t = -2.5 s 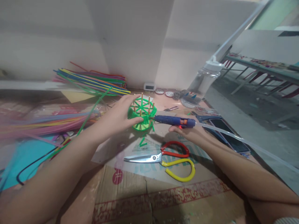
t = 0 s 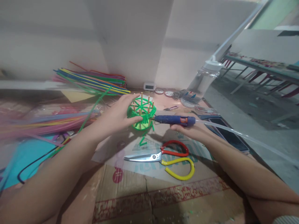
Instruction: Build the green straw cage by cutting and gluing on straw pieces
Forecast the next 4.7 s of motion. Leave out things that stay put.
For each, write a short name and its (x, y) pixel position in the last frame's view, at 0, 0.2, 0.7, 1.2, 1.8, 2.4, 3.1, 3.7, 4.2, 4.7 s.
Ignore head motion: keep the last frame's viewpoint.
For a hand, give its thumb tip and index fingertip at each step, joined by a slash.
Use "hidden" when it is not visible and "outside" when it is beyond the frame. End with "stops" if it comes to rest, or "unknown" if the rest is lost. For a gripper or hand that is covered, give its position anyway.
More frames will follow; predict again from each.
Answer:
blue hot glue gun: (175, 120) (175, 119) (174, 120) (174, 120) (175, 119) (175, 121) (186, 112) (155, 93) stops
short green straw piece: (153, 128) (153, 128) (153, 128) (153, 128) (153, 128) (153, 128) (153, 128) (153, 128) (153, 128) (157, 123)
right hand: (168, 127)/(173, 127) (167, 126)/(177, 126) (166, 127)/(177, 127) (166, 127)/(176, 127) (166, 126)/(175, 126) (166, 127)/(177, 127) (179, 116)/(177, 118) (152, 97)/(155, 97) (166, 110)/(166, 111) (156, 129)/(154, 129)

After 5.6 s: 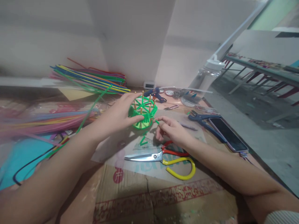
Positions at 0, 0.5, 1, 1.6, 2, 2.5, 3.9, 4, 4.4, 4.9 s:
short green straw piece: (157, 122) (151, 120) hidden hidden hidden hidden (154, 125) (153, 126) (155, 121) (154, 118)
left hand: (144, 116)/(143, 95) (145, 117)/(145, 95) (145, 117)/(145, 96) (146, 111)/(145, 89) (170, 137)/(171, 133) (142, 120)/(138, 138) (153, 121)/(151, 120) (154, 120)/(149, 121) (148, 110)/(148, 105) (144, 112)/(146, 107)
right hand: (158, 126)/(155, 122) (152, 120)/(150, 124) (160, 118)/(159, 122) (176, 115)/(176, 119) (169, 136)/(168, 138) (182, 117)/(173, 120) (153, 130)/(153, 136) (153, 130)/(153, 135) (155, 126)/(156, 129) (155, 120)/(155, 125)

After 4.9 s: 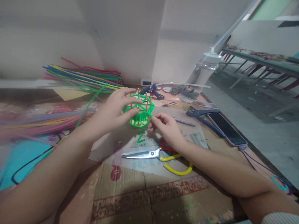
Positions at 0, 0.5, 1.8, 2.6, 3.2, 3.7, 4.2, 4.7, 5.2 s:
left hand: (139, 110)/(141, 104) (140, 112)/(141, 111) (144, 113)/(142, 116) (142, 109)/(143, 106) (120, 98)/(118, 89) (142, 125)/(139, 113) (135, 122)/(135, 120) stops
right hand: (150, 117)/(151, 122) (147, 120)/(149, 125) (145, 118)/(147, 126) (148, 119)/(149, 129) (157, 113)/(154, 111) (158, 115)/(155, 109) (154, 124)/(148, 118) (153, 125)/(144, 120) (152, 126)/(143, 121)

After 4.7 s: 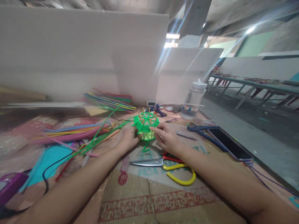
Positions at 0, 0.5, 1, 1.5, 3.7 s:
right hand: (156, 135)/(149, 129) (156, 135)/(148, 130) (156, 135)/(151, 130) (156, 131)/(153, 130) (161, 125)/(160, 128)

